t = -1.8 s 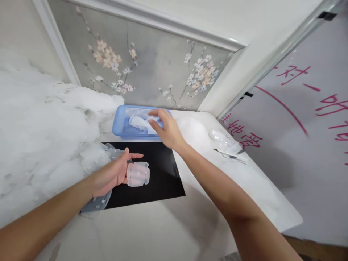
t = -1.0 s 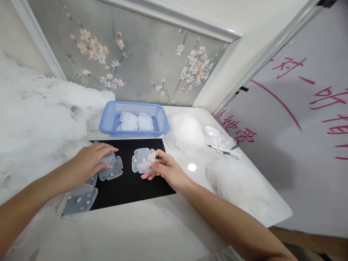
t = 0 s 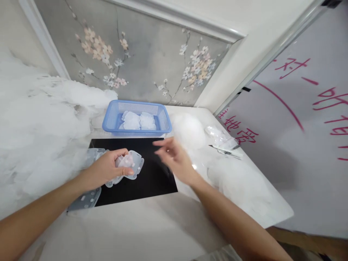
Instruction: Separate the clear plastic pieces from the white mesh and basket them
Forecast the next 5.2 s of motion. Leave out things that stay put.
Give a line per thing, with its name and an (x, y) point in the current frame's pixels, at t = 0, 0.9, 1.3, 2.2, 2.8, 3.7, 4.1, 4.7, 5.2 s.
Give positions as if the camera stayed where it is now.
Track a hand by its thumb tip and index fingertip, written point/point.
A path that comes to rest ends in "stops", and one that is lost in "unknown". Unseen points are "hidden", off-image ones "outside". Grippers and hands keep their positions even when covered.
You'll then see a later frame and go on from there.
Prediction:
clear plastic lid: (132, 164) (145, 159) (149, 154) (158, 166) (159, 165) (157, 169) (154, 173) (154, 173) (161, 159)
clear plastic lid: (115, 175) (119, 172) (111, 167) (143, 167) (146, 159) (144, 166) (141, 173) (147, 174) (161, 158)
clear plastic lid: (112, 178) (114, 178) (106, 179) (128, 172) (122, 168) (141, 167) (138, 173) (138, 174) (137, 165)
left hand: (136, 170)/(127, 166) (134, 159)/(134, 168) (123, 153)/(134, 155) (135, 157)/(137, 155) (120, 165)/(129, 149) (139, 163)/(139, 160) (136, 157)/(130, 172) (139, 170)/(127, 167) (133, 156)/(134, 163)
right hand: (161, 151)/(163, 146) (156, 155)/(153, 157) (154, 155)/(160, 158) (147, 160)/(150, 161) (154, 154)/(155, 157) (151, 160)/(152, 162) (146, 164)/(148, 165) (146, 164)/(148, 166) (159, 150)/(158, 148)

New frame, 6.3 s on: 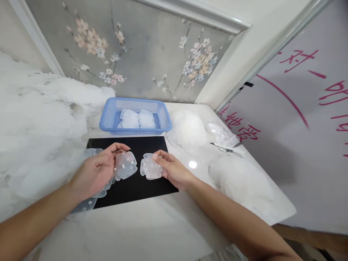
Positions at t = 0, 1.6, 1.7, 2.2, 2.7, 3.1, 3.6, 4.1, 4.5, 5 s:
clear plastic lid: (153, 167) (168, 168) (168, 167) (168, 169) (168, 170) (168, 171) (168, 171) (169, 170) (163, 180) (158, 183)
clear plastic lid: (151, 166) (167, 167) (167, 167) (168, 169) (168, 170) (168, 171) (168, 171) (169, 170) (162, 179) (157, 183)
clear plastic lid: (125, 165) (146, 164) (147, 164) (167, 169) (167, 170) (167, 171) (168, 172) (169, 171) (162, 180) (157, 184)
clear plastic lid: hidden hidden (111, 176) (128, 167) (129, 169) (133, 167) (148, 156) (149, 155) (162, 174) (157, 182)
clear plastic lid: hidden hidden (110, 177) (128, 169) (127, 171) (131, 168) (129, 157) (128, 155) (135, 160) (139, 161)
clear plastic lid: hidden hidden (109, 178) (126, 166) (126, 169) (130, 166) (119, 155) (115, 153) (116, 158) (119, 161)
right hand: (153, 154)/(155, 160) (154, 157)/(152, 157) (155, 156)/(153, 157) (154, 157)/(162, 163) (140, 178)/(135, 169) (141, 177)/(133, 176) (156, 151)/(155, 152) (158, 151)/(154, 150) (147, 168)/(149, 156) (147, 167)/(145, 166)

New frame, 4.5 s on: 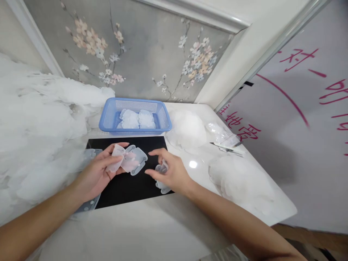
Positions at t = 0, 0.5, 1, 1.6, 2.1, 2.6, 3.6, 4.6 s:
clear plastic lid: (163, 180) (157, 184) (169, 175) (163, 181) (170, 178) (167, 168) hidden hidden
clear plastic lid: (162, 179) (157, 184) (168, 175) (162, 181) (170, 178) (167, 168) hidden hidden
clear plastic lid: (162, 181) (157, 184) (168, 176) (162, 181) (169, 178) (166, 169) hidden hidden
clear plastic lid: (162, 174) (157, 182) (168, 175) (162, 178) (168, 177) (165, 168) hidden hidden
clear plastic lid: (135, 160) (139, 161) (148, 157) (161, 176) (168, 176) (164, 167) hidden hidden
clear plastic lid: (116, 158) (119, 161) (123, 158) (130, 162) (144, 161) (146, 160) (145, 158) (151, 157)
clear plastic lid: hidden hidden (92, 158) (92, 158) (92, 158) (88, 166) (113, 166) (130, 158)
left hand: (125, 152)/(127, 144) (129, 156)/(133, 148) (126, 149)/(124, 146) (122, 146)/(130, 151) unknown
right hand: (147, 168)/(149, 157) (147, 168)/(145, 167) (156, 154)/(154, 152) (152, 169)/(147, 163) (152, 156)/(154, 157) (150, 145)/(156, 148) (151, 155)/(149, 149) (155, 154)/(156, 157)

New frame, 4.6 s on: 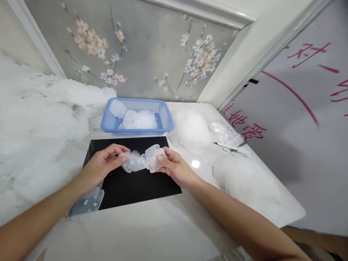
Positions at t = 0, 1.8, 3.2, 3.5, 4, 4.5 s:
clear plastic lid: hidden (94, 187) (149, 161) (149, 162) (154, 156) (155, 159)
clear plastic lid: hidden (72, 181) (127, 161) (127, 161) (127, 162) (130, 164)
left hand: (128, 155)/(124, 160) (66, 192)/(79, 182) (125, 159)/(129, 142) (119, 168)/(129, 143) (122, 171)/(131, 144) (128, 173)/(138, 152)
right hand: (158, 156)/(159, 158) (96, 194)/(87, 183) (158, 154)/(155, 148) (159, 153)/(155, 148) (158, 162)/(152, 155) (159, 152)/(156, 152)

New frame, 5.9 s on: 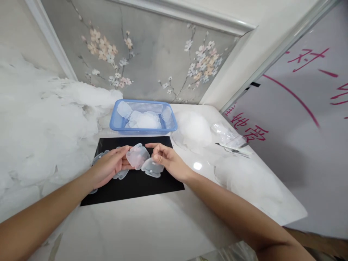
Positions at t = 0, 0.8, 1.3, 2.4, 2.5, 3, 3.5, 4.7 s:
clear plastic lid: (153, 167) (143, 176) (167, 169) (172, 165) (171, 165) (168, 163) (169, 164) (167, 175)
clear plastic lid: (138, 156) (121, 163) (145, 152) (156, 163) (154, 164) (154, 157) (155, 158) (166, 174)
clear plastic lid: hidden (117, 170) (120, 162) (150, 153) (148, 154) (153, 154) (154, 155) (165, 172)
clear plastic lid: hidden (115, 171) (119, 164) (132, 156) (130, 155) (129, 156) (128, 157) (140, 157)
left hand: (132, 145)/(139, 150) (113, 161)/(120, 153) (119, 162)/(124, 156) (123, 139)/(132, 149) (123, 138)/(130, 151) (129, 153)/(131, 138) (130, 154)/(131, 139) (131, 152)/(131, 133)
right hand: (151, 156)/(155, 160) (127, 165)/(132, 162) (153, 153)/(149, 147) (157, 152)/(158, 152) (155, 152)/(157, 152) (156, 158)/(155, 141) (159, 154)/(156, 145) (150, 156)/(149, 156)

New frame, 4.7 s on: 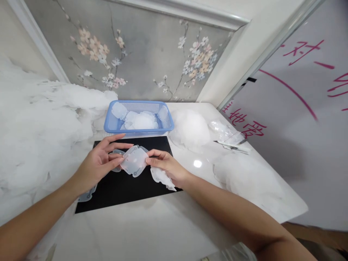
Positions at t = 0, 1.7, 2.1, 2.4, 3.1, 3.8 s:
clear plastic lid: (135, 160) (141, 165) (144, 157) (145, 156) (146, 154) (151, 156)
clear plastic lid: (116, 160) (116, 160) (120, 157) (122, 159) (124, 157) (133, 161)
left hand: (125, 156)/(125, 136) (101, 218)/(123, 199) (120, 166)/(117, 169) (121, 148)/(116, 155) (115, 163)/(127, 144) (119, 172)/(129, 138)
right hand: (145, 159)/(145, 159) (138, 159)/(138, 152) (150, 150)/(148, 148) (151, 149)/(149, 147) (159, 164)/(143, 151) (147, 157)/(136, 154)

